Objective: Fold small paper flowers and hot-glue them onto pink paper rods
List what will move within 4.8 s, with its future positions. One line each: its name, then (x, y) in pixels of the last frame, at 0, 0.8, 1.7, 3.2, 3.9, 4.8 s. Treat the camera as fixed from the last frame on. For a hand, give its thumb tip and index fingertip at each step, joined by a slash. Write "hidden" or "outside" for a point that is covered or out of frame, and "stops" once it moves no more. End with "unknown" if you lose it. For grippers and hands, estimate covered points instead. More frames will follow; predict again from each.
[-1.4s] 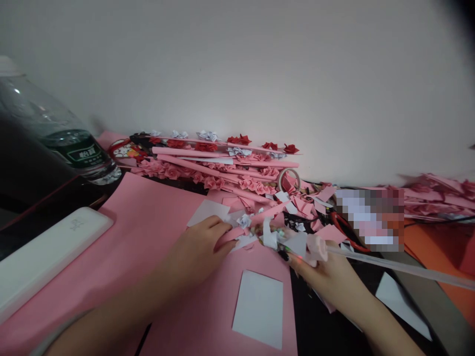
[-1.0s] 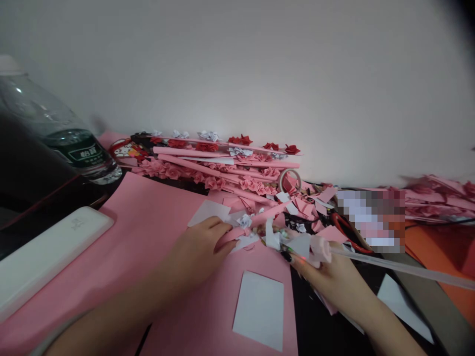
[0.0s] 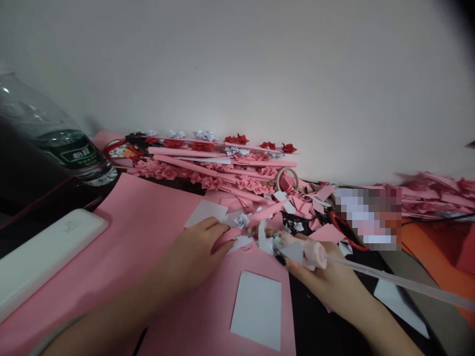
pink hot glue gun: (297, 250) (299, 249) (306, 243) (342, 207) (317, 207) (316, 212)
pink paper rod: (230, 233) (230, 233) (230, 234) (221, 220) (210, 216) (209, 219)
left hand: (230, 238)/(233, 238) (230, 237)/(232, 238) (230, 238)/(231, 238) (220, 227)/(223, 223) (211, 221)/(215, 212) (219, 222)/(221, 223)
right hand: (286, 256)/(287, 261) (289, 254)/(288, 258) (293, 249)/(301, 265) (339, 219)/(340, 216) (329, 224)/(324, 206) (251, 238)/(244, 233)

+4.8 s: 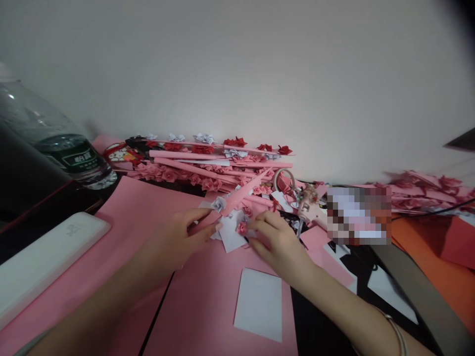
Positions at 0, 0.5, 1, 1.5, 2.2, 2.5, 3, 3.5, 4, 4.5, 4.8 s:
pink paper rod: (211, 218) (212, 220) (217, 224) (218, 223) (219, 224) (219, 224) (218, 224) (219, 224) (220, 224) (226, 231) (226, 232)
white paper flower: (283, 228) (283, 228) (283, 228) (283, 228) hidden hidden hidden (282, 229) (279, 216) (242, 230) (242, 230)
pink paper flower: (242, 227) (249, 224) (258, 228) (245, 240) stops
left hand: (221, 220)/(223, 222) (219, 220)/(222, 231) (219, 226)/(222, 236) (220, 226)/(220, 237) (220, 226)/(224, 233) (220, 225)/(224, 234) (220, 227)/(225, 234) (220, 226)/(224, 232) (220, 226)/(225, 233) (224, 235)/(229, 237) (225, 236)/(230, 236)
right hand: (251, 236)/(244, 231) (256, 229)/(251, 233) (267, 231)/(262, 235) (299, 225)/(294, 223) (257, 222)/(253, 223) (274, 217)/(266, 217) (266, 232)/(259, 234) (293, 226)/(285, 224) (292, 219)/(287, 222) (255, 239)/(253, 249) (253, 238)/(252, 251)

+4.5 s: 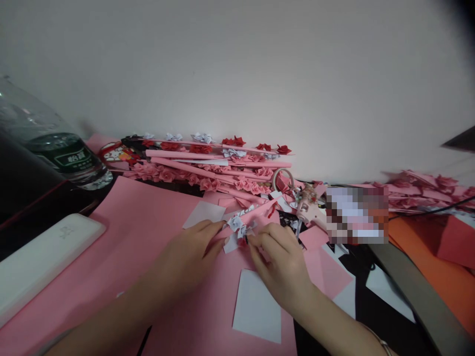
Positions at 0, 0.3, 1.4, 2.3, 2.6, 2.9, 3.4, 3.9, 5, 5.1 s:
pink hot glue gun: (311, 209) (311, 209) (311, 209) (311, 209) (311, 209) (311, 209) (311, 209) (310, 208) (320, 240) (321, 244)
pink paper rod: (224, 232) (225, 233) (229, 233) (230, 233) (226, 227) (227, 228) (229, 230) (223, 226) (221, 244) (220, 245)
white paper flower: (240, 231) (241, 231) (242, 226) (242, 226) (243, 225) (243, 228) (245, 228) (242, 227) (233, 242) (232, 242)
left hand: (222, 236)/(228, 238) (223, 237)/(229, 237) (225, 238)/(230, 231) (226, 238)/(230, 233) (225, 233)/(228, 231) (227, 233)/(231, 231) (228, 236)/(232, 238) (223, 229)/(227, 231) (231, 251)/(213, 256) (231, 252)/(213, 257)
right hand: (254, 240)/(252, 250) (252, 239)/(251, 252) (255, 237)/(248, 244) (255, 236)/(251, 240) (256, 234)/(251, 232) (256, 233)/(248, 230) (255, 235)/(245, 239) (325, 223)/(322, 207) unknown

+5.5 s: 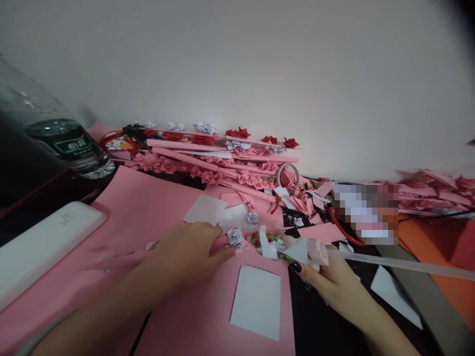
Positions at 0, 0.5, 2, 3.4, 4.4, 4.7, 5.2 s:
pink hot glue gun: (297, 249) (293, 248) (295, 245) (298, 239) (294, 240) stops
right hand: (291, 259)/(290, 265) (289, 255)/(294, 267) (292, 254)/(306, 276) (293, 254)/(316, 277) stops

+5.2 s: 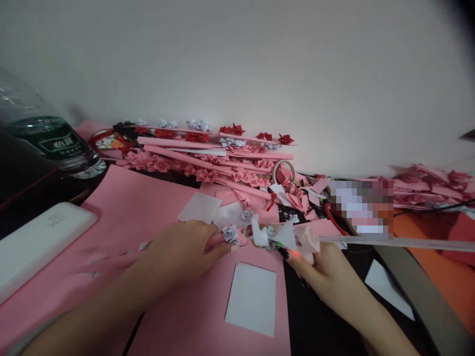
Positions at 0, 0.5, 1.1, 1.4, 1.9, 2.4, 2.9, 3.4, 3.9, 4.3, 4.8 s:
pink hot glue gun: (288, 237) (287, 239) (296, 234) (292, 248) (321, 209) (310, 202) (306, 206) stops
pink paper rod: (216, 238) (215, 239) (216, 238) (212, 235) (205, 229) (200, 223) (197, 223) (197, 223) (199, 225) (201, 227) (215, 236)
white paper flower: (230, 232) (230, 233) (230, 232) (226, 228) (217, 221) (211, 214) (209, 213) (209, 213) (211, 216) (214, 217) (228, 230)
left hand: (228, 242)/(208, 250) (228, 242)/(208, 251) (228, 242)/(207, 251) (224, 236)/(205, 249) (217, 230)/(200, 244) (212, 221)/(193, 238) (211, 220)/(192, 238) (212, 219)/(192, 238) (214, 223)/(196, 239) (215, 226)/(195, 242) (227, 240)/(208, 247)
right hand: (287, 249)/(309, 270) (288, 249)/(312, 271) (294, 247)/(313, 269) (291, 254)/(301, 264) (321, 224)/(321, 205) (316, 216)/(316, 195) (306, 217)/(309, 198) (280, 218)/(274, 217) (249, 236)/(244, 234) (259, 233)/(250, 234) (253, 235)/(247, 231)

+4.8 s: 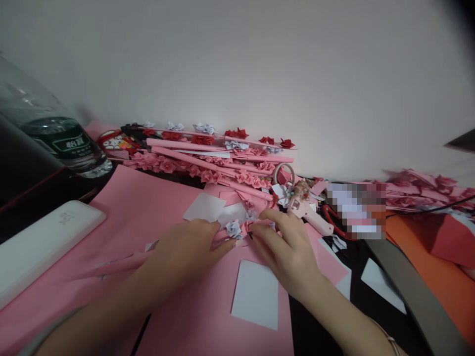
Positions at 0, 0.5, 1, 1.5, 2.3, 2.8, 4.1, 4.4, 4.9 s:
pink hot glue gun: (304, 207) (304, 207) (304, 207) (304, 207) (304, 207) (304, 207) (336, 216) (300, 235) (299, 235)
pink paper rod: (220, 234) (222, 236) (222, 236) (216, 221) (229, 234) (227, 234) (221, 226) stops
white paper flower: (233, 228) (236, 231) (235, 231) (235, 218) (245, 232) (244, 231) (236, 225) (239, 229) (240, 229)
pink paper flower: (247, 228) (247, 229) (246, 230) (239, 203) (250, 216) (248, 216) stops
left hand: (233, 238)/(214, 244) (234, 240)/(218, 245) (235, 239)/(218, 245) (229, 217)/(222, 237) (237, 228)/(230, 248) (235, 227)/(224, 248) (222, 225)/(215, 239) (223, 226)/(215, 242) (226, 226)/(218, 243)
right hand: (258, 232)/(252, 229) (257, 233)/(249, 229) (257, 233)/(248, 228) (278, 234)/(269, 229) (269, 245)/(260, 235) (269, 245)/(258, 236) (319, 226)/(313, 217) (292, 243)/(283, 242) (295, 241)/(285, 239)

